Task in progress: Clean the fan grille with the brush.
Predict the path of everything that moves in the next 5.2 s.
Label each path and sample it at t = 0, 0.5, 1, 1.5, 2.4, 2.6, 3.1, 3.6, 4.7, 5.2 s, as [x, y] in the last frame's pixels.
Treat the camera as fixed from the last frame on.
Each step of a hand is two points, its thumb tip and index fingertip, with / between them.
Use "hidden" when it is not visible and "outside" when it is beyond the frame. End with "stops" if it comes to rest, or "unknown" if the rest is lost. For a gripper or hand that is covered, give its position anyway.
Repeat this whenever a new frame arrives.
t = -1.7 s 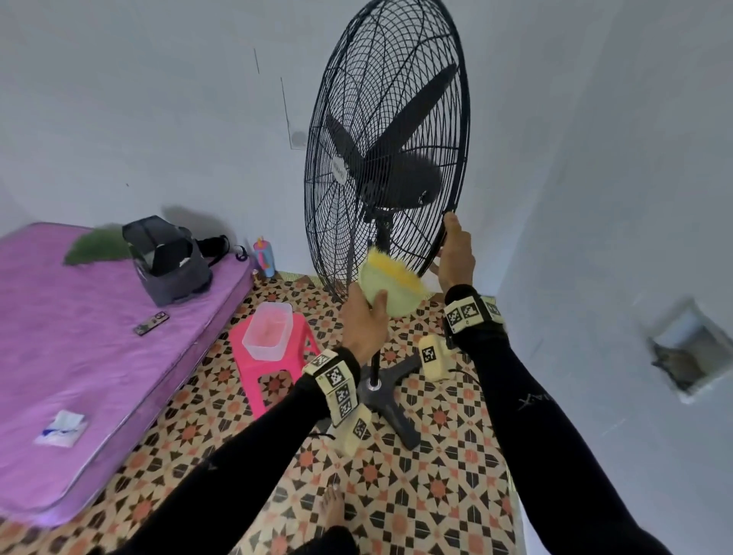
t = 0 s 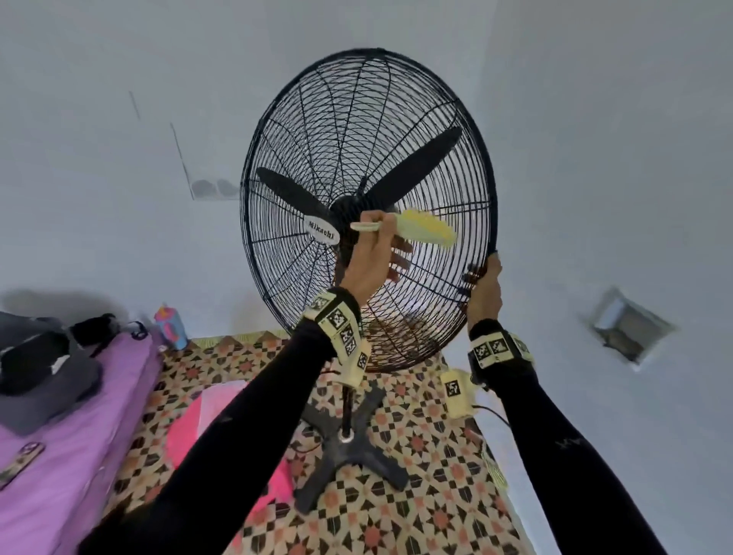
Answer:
yellow hand brush: [415, 227] [352, 251] [356, 250] [403, 293] [359, 259] [397, 281] [437, 303] [466, 314] [455, 315] [397, 299]
black pedestal fan: [360, 217] [364, 217] [367, 218] [373, 221] [391, 227] [392, 226] [397, 232] [411, 233] stops
left hand: [390, 216]/[396, 224] [340, 244]/[341, 248] [332, 236]/[341, 245] [379, 264]/[388, 276] [332, 250]/[341, 253] [373, 261]/[381, 273] [415, 297]/[414, 301] [473, 317]/[455, 316] [467, 330]/[457, 333] [388, 293]/[388, 308]
right hand: [486, 255]/[477, 262] [477, 200]/[473, 224] [478, 208]/[478, 226] [477, 207]/[479, 225] [469, 215]/[474, 222] [470, 215]/[472, 222] [480, 224]/[470, 238] [483, 221]/[473, 243] [475, 227]/[466, 243] [476, 226]/[466, 242]

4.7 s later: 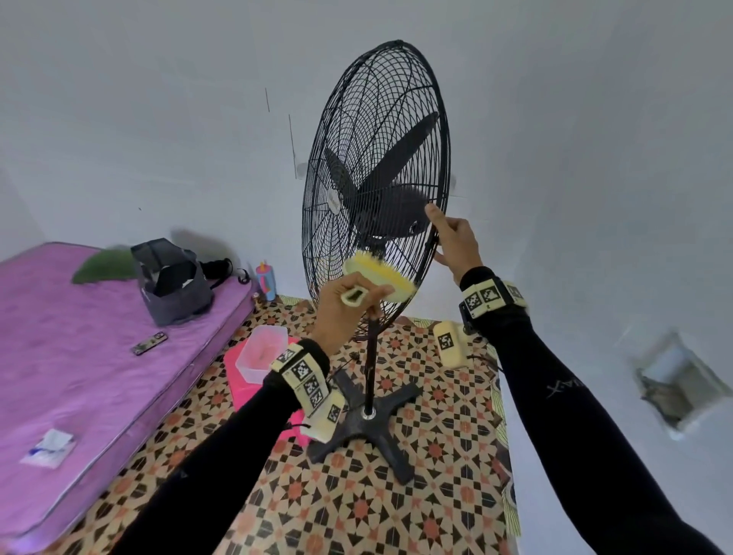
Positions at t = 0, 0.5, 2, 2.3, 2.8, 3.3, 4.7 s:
yellow hand brush: [377, 278] [341, 257] [332, 196] [335, 201] [334, 197] [338, 203] [342, 210]
black pedestal fan: [373, 208] [374, 208] [344, 187] stops
left hand: [383, 294]/[378, 296] [331, 249]/[334, 264] [316, 191]/[322, 193] [322, 218]/[331, 209] [319, 219]/[328, 198] [318, 217]/[333, 205] [325, 222]/[351, 208]
right hand: [429, 206]/[436, 226] [430, 206]/[437, 225] [420, 158]/[453, 177] [426, 165]/[453, 188] [420, 166]/[467, 189] [427, 177]/[469, 198] [423, 176]/[466, 196]

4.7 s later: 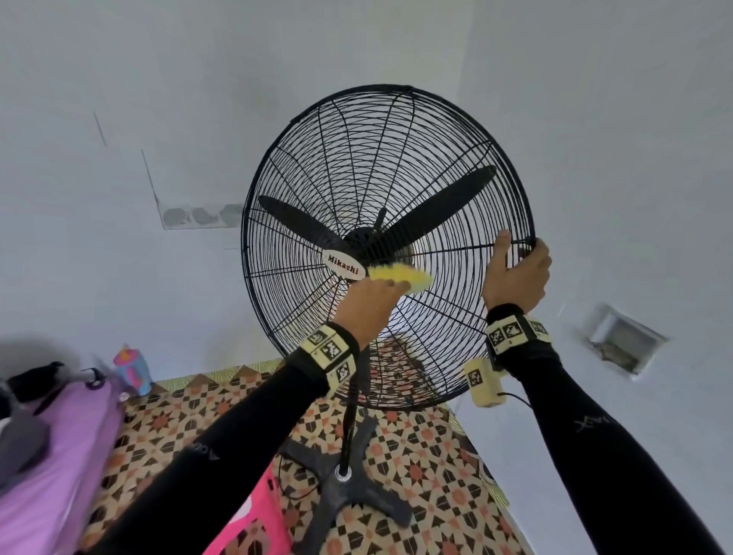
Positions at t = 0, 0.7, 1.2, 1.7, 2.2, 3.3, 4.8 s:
yellow hand brush: [399, 278] [400, 286] [414, 243] [415, 232] [426, 258] [442, 310] [501, 334]
black pedestal fan: [372, 248] [372, 248] [371, 249] [389, 255] [397, 255] [412, 259] [427, 264]
left hand: [380, 296]/[408, 274] [380, 300]/[409, 277] [378, 274]/[400, 242] [401, 235]/[407, 241] [403, 250]/[405, 258] [421, 293]/[426, 310] [497, 315]/[484, 331]
right hand: [509, 232]/[533, 242] [506, 234]/[534, 243] [495, 238]/[527, 243] [496, 243]/[523, 244] [495, 242]/[520, 245] [523, 255]/[512, 259] [561, 253]/[510, 255]

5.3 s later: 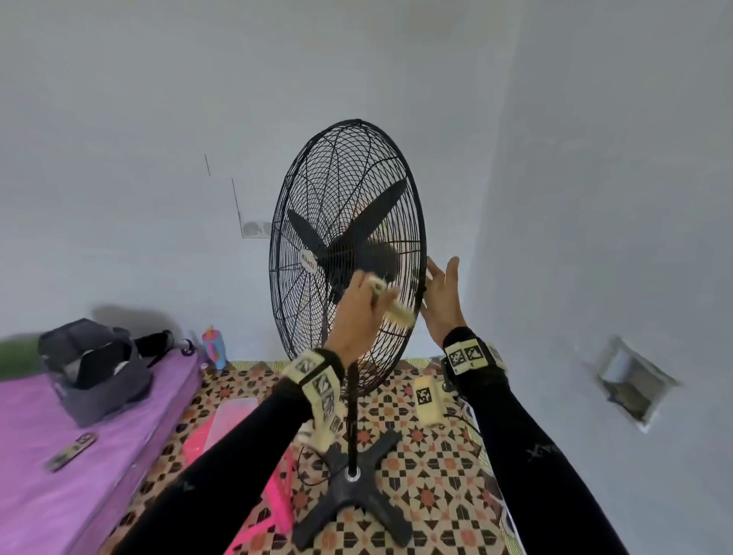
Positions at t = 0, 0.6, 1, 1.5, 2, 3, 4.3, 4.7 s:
yellow hand brush: [393, 306] [398, 241] [407, 288] [419, 268] [421, 282] [421, 283] [486, 216] [459, 230]
black pedestal fan: [346, 259] [352, 258] [353, 260] [351, 261] [350, 259] [318, 251] [351, 255] [354, 255]
left hand: [397, 289]/[387, 298] [424, 256]/[415, 253] [413, 280]/[417, 275] [419, 290]/[424, 282] [425, 284]/[429, 269] [379, 243]/[427, 204] [431, 223]/[460, 180] [434, 218]/[458, 174]
right hand: [456, 258]/[423, 258] [459, 264]/[419, 260] [460, 268]/[422, 265] [460, 270]/[424, 267] [430, 281]/[439, 252] [409, 284]/[446, 273] [495, 214]/[505, 214] [479, 222]/[477, 221]

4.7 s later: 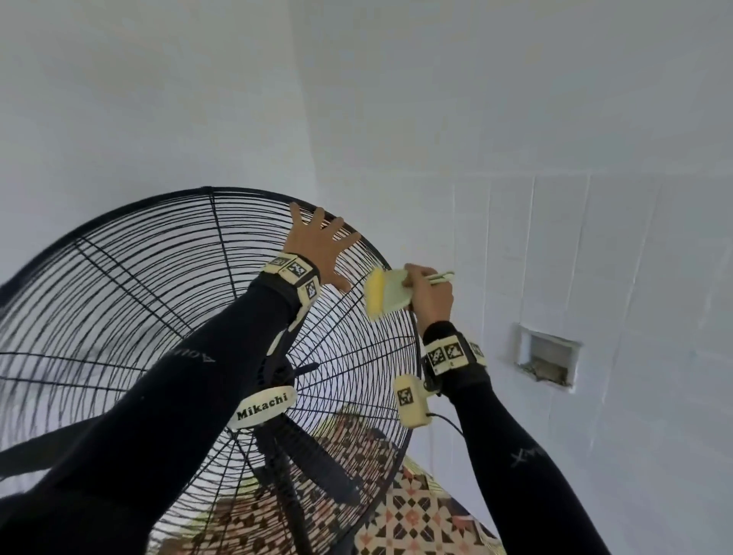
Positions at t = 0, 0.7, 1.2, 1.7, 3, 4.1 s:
yellow hand brush: [391, 291] [345, 338] [354, 329] [329, 352] [328, 359] [262, 384]
black pedestal fan: [266, 378] [231, 393] [233, 391] [234, 390] [233, 395] [226, 396]
left hand: [356, 287]/[359, 228] [270, 291]/[236, 203] [289, 301]/[243, 205] [279, 301]/[235, 205] [272, 305]/[233, 208] [266, 303]/[230, 205]
right hand: [411, 274]/[407, 273] [362, 331]/[376, 313] [360, 330]/[358, 329] [347, 335]/[343, 338] [334, 363]/[333, 363] [269, 389]/[271, 392]

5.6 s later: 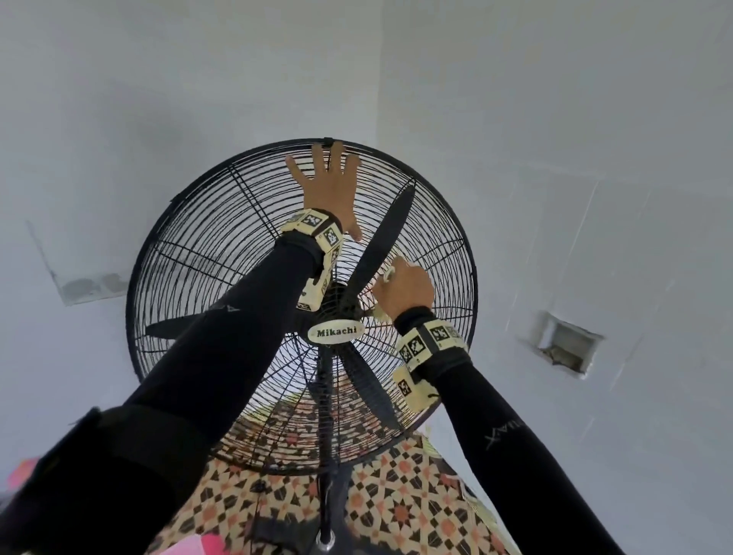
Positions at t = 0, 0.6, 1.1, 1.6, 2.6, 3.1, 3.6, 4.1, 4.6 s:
yellow hand brush: [385, 292] [381, 272] [402, 283] [404, 239] [402, 249] [416, 242] [406, 225] [398, 206] [423, 179]
left hand: [358, 241]/[348, 160] [370, 236]/[352, 166] [369, 235]/[355, 167] [367, 232]/[354, 166] [372, 222]/[350, 166] [369, 222]/[348, 164] [368, 223]/[347, 161] [363, 223]/[343, 161] [371, 220]/[349, 159]
right hand: [381, 273]/[392, 269] [384, 249]/[393, 253] [403, 272]/[412, 271] [409, 239]/[414, 241] [402, 235]/[407, 235] [410, 215]/[422, 204] [408, 208]/[435, 189] [393, 209]/[413, 188] [426, 167]/[438, 181]

